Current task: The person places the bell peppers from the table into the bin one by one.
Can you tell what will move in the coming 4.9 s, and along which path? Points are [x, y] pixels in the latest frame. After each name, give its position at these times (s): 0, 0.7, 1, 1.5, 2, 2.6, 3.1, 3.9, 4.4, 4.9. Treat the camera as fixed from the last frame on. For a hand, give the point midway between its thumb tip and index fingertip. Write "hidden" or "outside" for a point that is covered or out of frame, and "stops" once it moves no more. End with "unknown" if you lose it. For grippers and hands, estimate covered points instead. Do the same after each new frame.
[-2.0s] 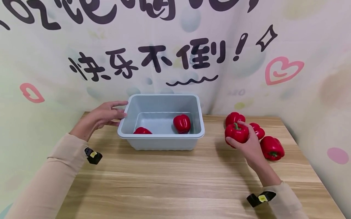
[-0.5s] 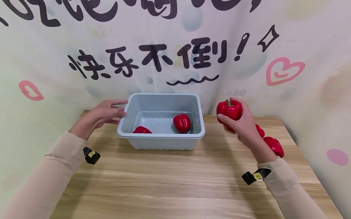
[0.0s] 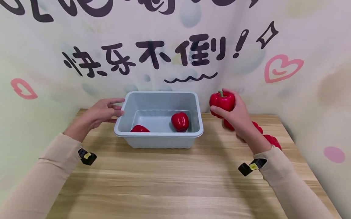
red bell pepper: [222, 103] [218, 97] [213, 96] [202, 91] [191, 89] [181, 89] [179, 92] [169, 116] stops
right hand: [218, 99] [214, 93] [209, 91] [198, 88] [187, 88] [175, 90] [174, 94] [175, 87] [180, 88] [186, 95]

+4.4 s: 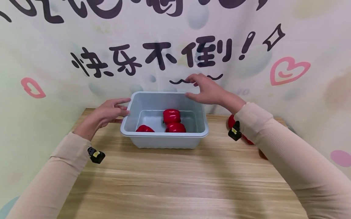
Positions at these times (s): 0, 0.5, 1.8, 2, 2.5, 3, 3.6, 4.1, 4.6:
right hand: [186, 89] [192, 96] [212, 110] [218, 111] [227, 123] [239, 140] [254, 154] [265, 157] [276, 160]

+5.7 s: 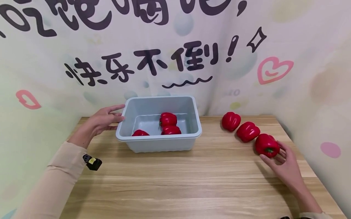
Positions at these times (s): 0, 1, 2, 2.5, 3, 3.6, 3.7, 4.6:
red bell pepper: [267, 145] [266, 143] [273, 140] [267, 132] [255, 126] [242, 119] [239, 117] [224, 106]
right hand: [269, 148] [262, 140] [269, 136] [262, 128] [250, 123] [236, 116] [235, 114] [220, 104]

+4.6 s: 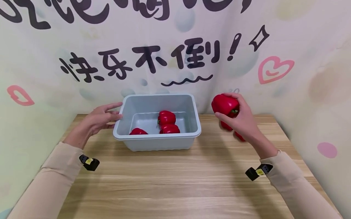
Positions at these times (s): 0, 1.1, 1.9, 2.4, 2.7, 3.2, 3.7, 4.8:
red bell pepper: [225, 106] [210, 95] [193, 95] [187, 96] [186, 97] [182, 101] [181, 123] [181, 123]
right hand: [220, 103] [204, 95] [188, 96] [183, 99] [183, 100] [181, 96] [182, 96] [198, 104]

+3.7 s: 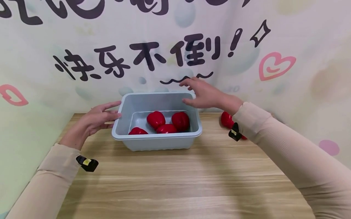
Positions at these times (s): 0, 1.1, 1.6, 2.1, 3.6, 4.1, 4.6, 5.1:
right hand: [181, 94] [198, 102] [208, 104] [218, 107] [241, 129] [247, 131] [253, 131] [251, 129]

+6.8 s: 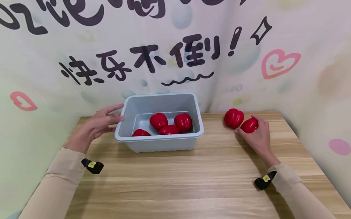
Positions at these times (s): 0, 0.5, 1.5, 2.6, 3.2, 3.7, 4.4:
red bell pepper: [250, 126] [253, 127] [252, 117] [225, 105] [214, 101] [203, 93] [184, 88]
right hand: [244, 122] [248, 123] [246, 111] [219, 101] [208, 98] [195, 91] [177, 89]

